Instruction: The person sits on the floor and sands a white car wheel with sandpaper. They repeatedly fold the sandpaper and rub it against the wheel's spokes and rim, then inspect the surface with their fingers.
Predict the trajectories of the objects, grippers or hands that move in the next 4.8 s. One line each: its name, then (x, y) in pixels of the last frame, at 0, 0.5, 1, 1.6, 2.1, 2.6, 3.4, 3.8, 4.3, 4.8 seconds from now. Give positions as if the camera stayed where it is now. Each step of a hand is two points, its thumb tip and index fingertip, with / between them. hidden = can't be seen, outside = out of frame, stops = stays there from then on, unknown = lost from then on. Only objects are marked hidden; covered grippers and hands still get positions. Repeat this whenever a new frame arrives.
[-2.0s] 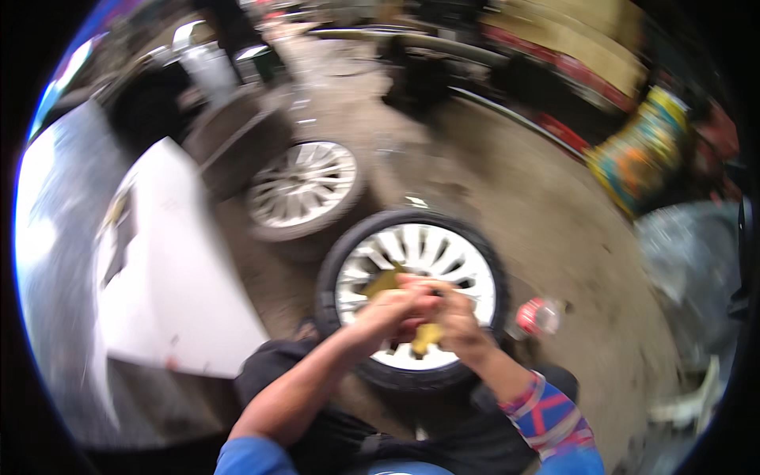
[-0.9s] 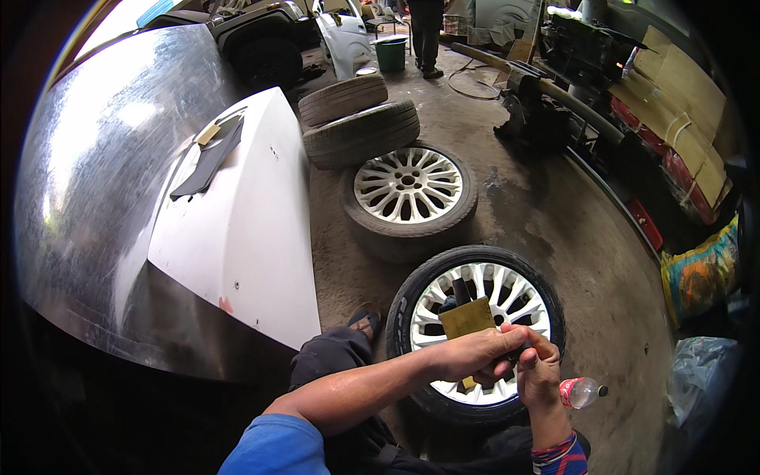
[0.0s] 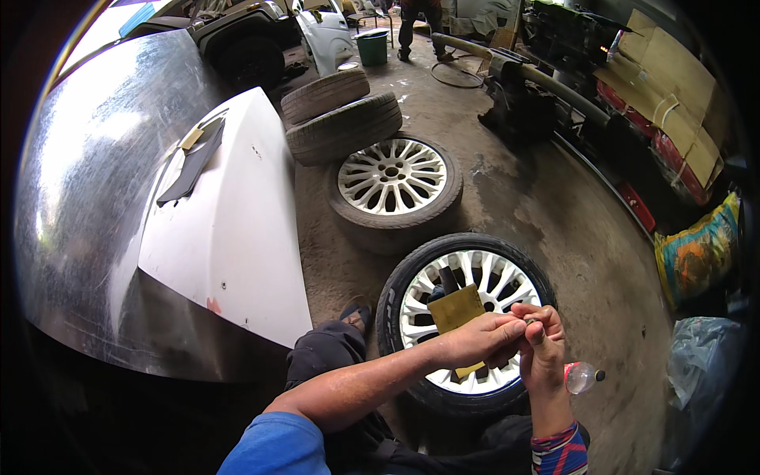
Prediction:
yellow-backed black sandpaper sheet: (458, 316) (458, 316) (458, 316) (458, 316) (458, 316) (458, 316) (462, 331) (517, 289) (512, 272) (525, 291)
left hand: (524, 320)/(514, 349) (515, 339)/(517, 318) (463, 362)/(449, 346) (438, 345)/(433, 332) (433, 347)/(430, 324) (440, 340)/(436, 321) (439, 318)/(430, 324) (485, 295)/(496, 280) (486, 259)/(484, 249) (493, 303)/(519, 263)
right hand: (539, 328)/(533, 318) (529, 325)/(521, 316) (546, 310)/(541, 298) (451, 352)/(451, 345) unknown

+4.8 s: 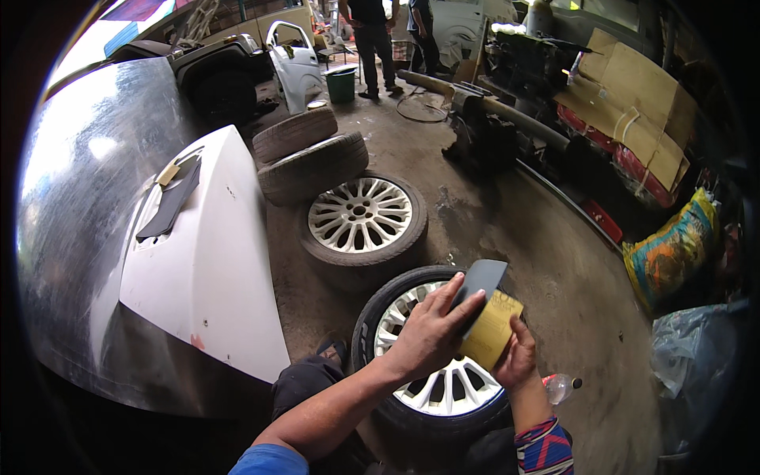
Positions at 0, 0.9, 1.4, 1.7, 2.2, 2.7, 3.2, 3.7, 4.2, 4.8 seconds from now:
yellow-backed black sandpaper sheet: (488, 315) (466, 321) (468, 322) (461, 330) (457, 333) (460, 342) stops
left hand: (459, 329)/(479, 291) (461, 327)/(455, 319) (463, 330)/(461, 318) (455, 314)/(456, 307) (449, 315)/(451, 309) (455, 323)/(456, 316) stops
right hand: (515, 316)/(487, 306) (487, 326)/(468, 325) (481, 332)/(470, 326) (474, 337)/(464, 332) (471, 339)/(461, 333) (480, 336)/(469, 330) (478, 334)/(469, 328) (480, 333)/(468, 332) (481, 333)/(469, 330) (482, 332)/(471, 326)

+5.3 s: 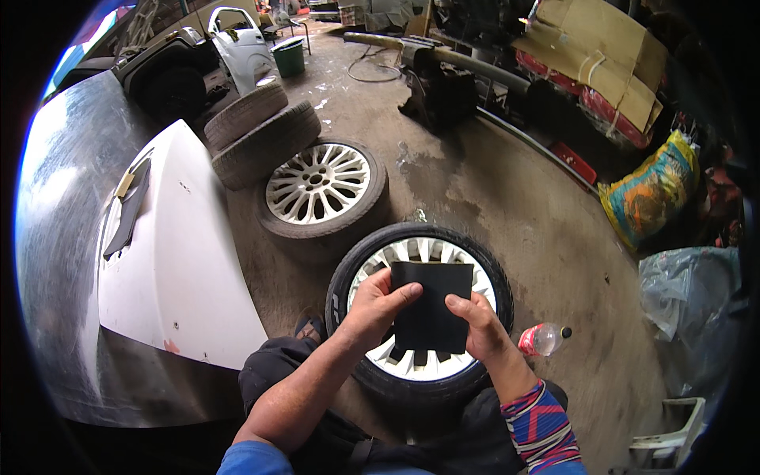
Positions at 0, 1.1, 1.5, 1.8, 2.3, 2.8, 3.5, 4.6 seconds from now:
yellow-backed black sandpaper sheet: (431, 305) (436, 309) (438, 311) (438, 309) (444, 305) (457, 302) (467, 303) (476, 291)
left hand: (420, 285)/(421, 275) (408, 270)/(418, 277) (408, 268)/(415, 282) (409, 270)/(411, 291) (427, 278)/(416, 300) (433, 285)/(417, 322) (448, 307)/(425, 343) (452, 317)/(426, 337)
right hand: (450, 297)/(432, 289) (456, 288)/(439, 290) (459, 293)/(442, 288) (460, 293)/(445, 288) (469, 290)/(456, 281) (480, 286)/(462, 280) (487, 285)/(476, 283) (502, 277)/(486, 272)

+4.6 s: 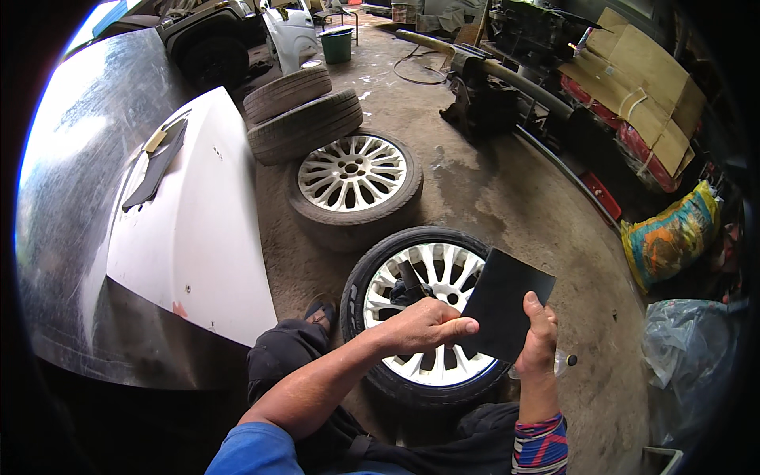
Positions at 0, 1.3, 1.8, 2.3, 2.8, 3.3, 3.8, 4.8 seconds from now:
yellow-backed black sandpaper sheet: (503, 304) (507, 300) (493, 303) (474, 308) (458, 329) (487, 304) (494, 309) (470, 291)
left hand: (478, 325)/(447, 341) (476, 315)/(450, 340) (466, 297)/(448, 317) (454, 281)/(452, 306) (444, 275)/(436, 308) (478, 328)/(465, 272) (483, 349)/(482, 305) (424, 291)/(419, 293)
right hand: (530, 294)/(516, 287) (536, 292)/(522, 283) (520, 296)/(507, 294) (500, 301)/(485, 293) (485, 318)/(470, 313) (502, 310)/(490, 303) (491, 326)/(487, 296) (519, 299)/(536, 283)

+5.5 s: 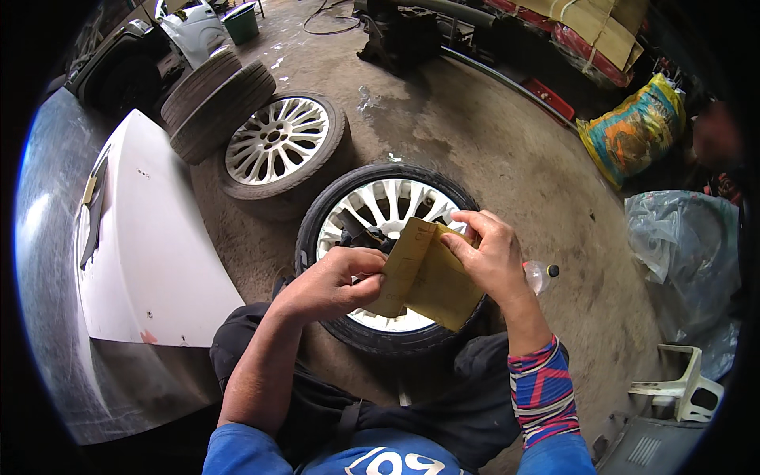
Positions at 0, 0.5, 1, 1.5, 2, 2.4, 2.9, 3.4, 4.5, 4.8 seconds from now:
yellow-backed black sandpaper sheet: (427, 275) (425, 287) (399, 282) (398, 284) (405, 295) (401, 289) (395, 261) (379, 258) (235, 218) (277, 259)
yellow-backed sandpaper half sheet: hidden hidden hidden hidden hidden hidden hidden hidden (454, 238) (418, 251)
left hand: (378, 283)/(391, 278) (393, 284)/(396, 236) (390, 264)/(387, 256) (390, 263)/(387, 258) (396, 269)/(390, 266) (393, 270)/(388, 266) (368, 255)/(368, 251) (321, 193)/(331, 203) (191, 201)/(199, 196) (250, 231)/(257, 222)
right hand: (449, 236)/(459, 218) (439, 250)/(448, 246) (406, 267)/(408, 261) (402, 264)/(407, 260) (410, 271)/(415, 270) (406, 270)/(413, 269) (438, 264)/(439, 249) (461, 237)/(450, 245) (507, 208)/(498, 209) (458, 223)/(456, 234)

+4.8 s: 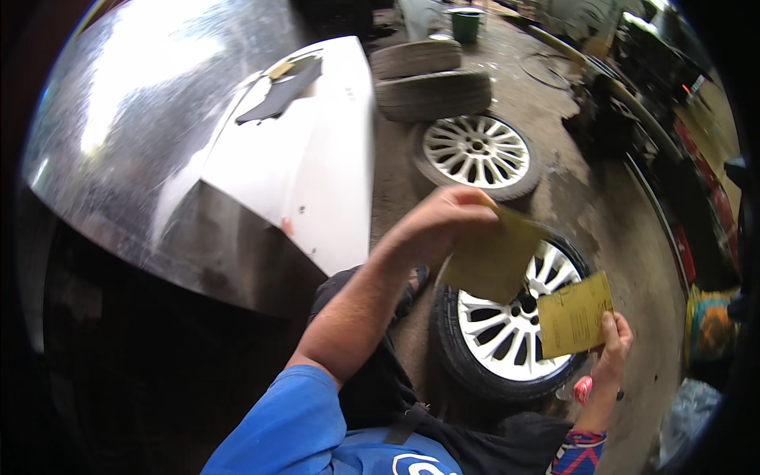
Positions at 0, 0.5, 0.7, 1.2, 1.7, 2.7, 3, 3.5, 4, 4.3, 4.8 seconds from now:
yellow-backed black sandpaper sheet: (493, 255) (465, 297) (302, 91) (267, 148) (565, 248) (572, 270) (581, 282) (587, 292) (565, 301) (565, 302) (561, 309)
yellow-backed sandpaper half sheet: (575, 316) (526, 255) (327, 78) (236, 164) (254, 150) stops
left hand: (491, 220)/(493, 216) (458, 276)/(474, 265) (270, 135)/(272, 131) (267, 145)/(270, 145) (552, 213)/(558, 204) (568, 273)/(575, 261) (568, 297)/(596, 252) (565, 341)/(590, 286) (571, 290)/(564, 288) (572, 287)/(567, 290) (572, 278)/(570, 278)
right hand: (609, 313)/(601, 320) (583, 323)/(568, 288) (559, 309)/(555, 290) (551, 319)/(550, 311) (596, 320)/(587, 274) (603, 298)/(589, 286) (601, 295)/(582, 282) (599, 295)/(591, 285) (572, 305)/(571, 289) (573, 306)/(570, 292) (568, 309)/(566, 297)

